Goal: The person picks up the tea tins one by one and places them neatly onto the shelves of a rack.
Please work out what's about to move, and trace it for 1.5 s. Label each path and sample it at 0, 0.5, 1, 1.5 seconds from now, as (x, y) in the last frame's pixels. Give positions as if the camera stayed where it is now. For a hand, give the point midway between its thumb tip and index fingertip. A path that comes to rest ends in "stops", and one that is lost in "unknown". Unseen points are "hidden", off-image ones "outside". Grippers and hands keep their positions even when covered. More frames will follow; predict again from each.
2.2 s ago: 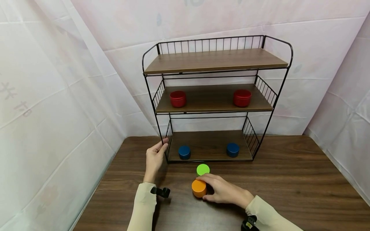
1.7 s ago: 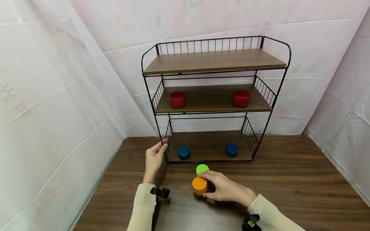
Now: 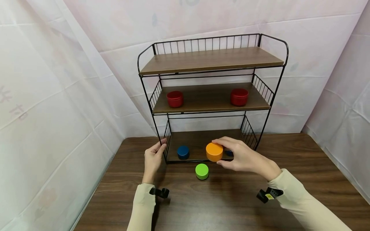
orange round tea tin: (214, 152) (216, 146) (219, 136) (222, 124)
right hand: (210, 153) (212, 147) (215, 137) (218, 126)

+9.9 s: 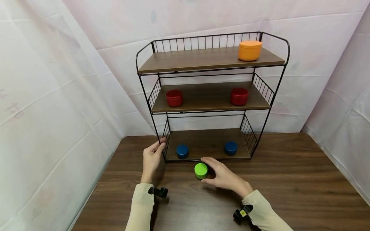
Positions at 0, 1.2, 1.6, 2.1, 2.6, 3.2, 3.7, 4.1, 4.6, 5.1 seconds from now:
lime green round tea tin: (201, 171) (201, 171) (201, 171) (201, 169) (201, 168) (201, 169) (202, 168) (201, 167) (199, 159) (198, 148)
right hand: (196, 171) (196, 172) (197, 172) (196, 170) (196, 169) (197, 169) (197, 168) (196, 167) (194, 159) (193, 148)

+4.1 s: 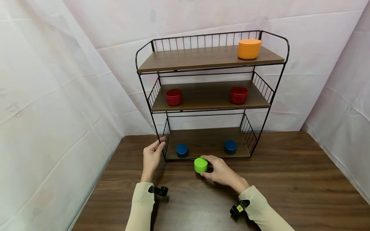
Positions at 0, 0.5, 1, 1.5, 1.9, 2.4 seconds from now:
lime green round tea tin: (201, 166) (199, 157) (198, 146) (193, 135) (185, 125) (174, 104)
right hand: (196, 166) (194, 158) (192, 147) (187, 136) (180, 126) (170, 105)

